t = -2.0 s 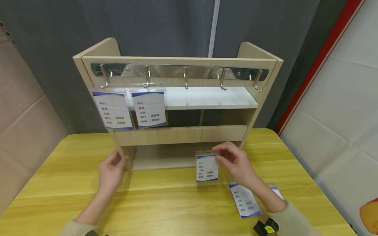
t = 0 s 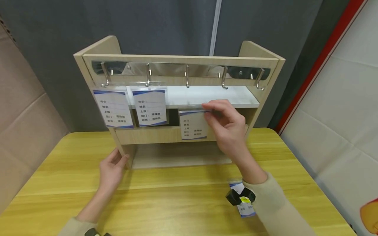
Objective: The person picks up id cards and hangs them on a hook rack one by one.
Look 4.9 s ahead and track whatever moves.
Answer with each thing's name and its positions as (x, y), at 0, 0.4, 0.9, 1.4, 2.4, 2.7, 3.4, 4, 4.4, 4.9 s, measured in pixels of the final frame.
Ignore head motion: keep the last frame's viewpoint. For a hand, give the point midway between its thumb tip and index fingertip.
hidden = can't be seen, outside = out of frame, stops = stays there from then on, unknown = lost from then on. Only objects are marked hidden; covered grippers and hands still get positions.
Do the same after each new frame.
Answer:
white and blue ID card in clear sleeve: (194, 124) (189, 116) (185, 108) (186, 110) (186, 110) (186, 107) stops
right hand: (204, 111) (200, 102) (197, 90) (197, 89) (196, 87) (196, 88) (209, 99) (219, 114) (232, 128) (243, 144)

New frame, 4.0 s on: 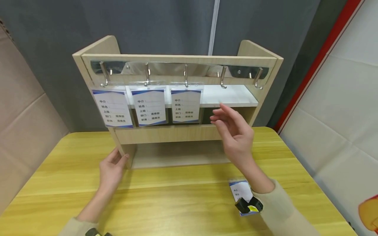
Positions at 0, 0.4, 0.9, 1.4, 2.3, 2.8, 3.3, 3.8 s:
right hand: (218, 113) (231, 127) (242, 143) (243, 158) (244, 171) (244, 175) (243, 182) (243, 182)

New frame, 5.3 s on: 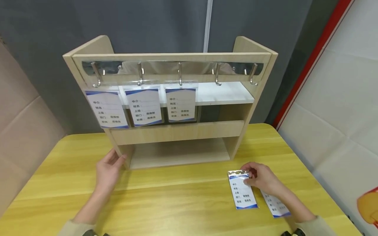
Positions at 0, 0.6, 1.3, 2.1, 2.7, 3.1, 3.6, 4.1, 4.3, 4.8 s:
white and blue ID card in clear sleeve: (242, 190) (236, 177) (233, 165) (227, 144) (223, 129) (222, 120) (217, 110) stops
right hand: (244, 177) (242, 164) (241, 152) (238, 130) (236, 115) (234, 106) (230, 94) (228, 88) stops

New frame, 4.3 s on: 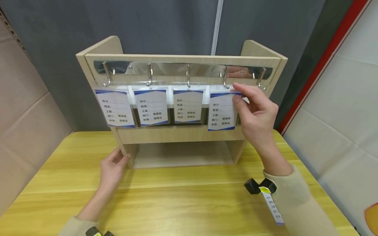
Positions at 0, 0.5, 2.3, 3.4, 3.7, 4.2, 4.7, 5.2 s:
right hand: (236, 90) (234, 90) (241, 96) (257, 130) (261, 138) (267, 149) (268, 158) (273, 170)

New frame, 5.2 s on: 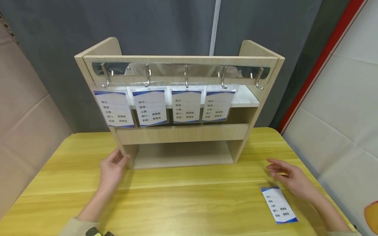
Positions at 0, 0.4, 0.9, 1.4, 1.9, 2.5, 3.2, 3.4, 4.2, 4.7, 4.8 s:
white and blue ID card in clear sleeve: (279, 205) (279, 205) (279, 205) (279, 205) (279, 205) (279, 205) (278, 203) (278, 202) (270, 189) (264, 179) (264, 176)
right hand: (271, 168) (276, 174) (277, 179) (275, 186) (275, 188) (274, 186) (276, 187) (277, 187) (277, 174) (273, 165) (272, 163)

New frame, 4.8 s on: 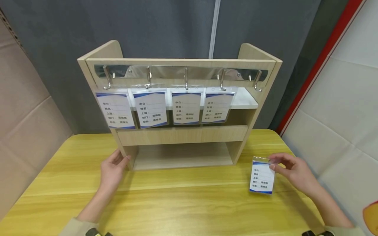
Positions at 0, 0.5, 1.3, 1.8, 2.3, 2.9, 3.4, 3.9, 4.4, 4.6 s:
white and blue ID card in clear sleeve: (262, 176) (261, 161) (256, 133) (257, 119) (255, 110) (251, 112) (250, 113) (249, 111) stops
right hand: (271, 164) (272, 149) (269, 119) (271, 103) (272, 93) (269, 92) (265, 91) stops

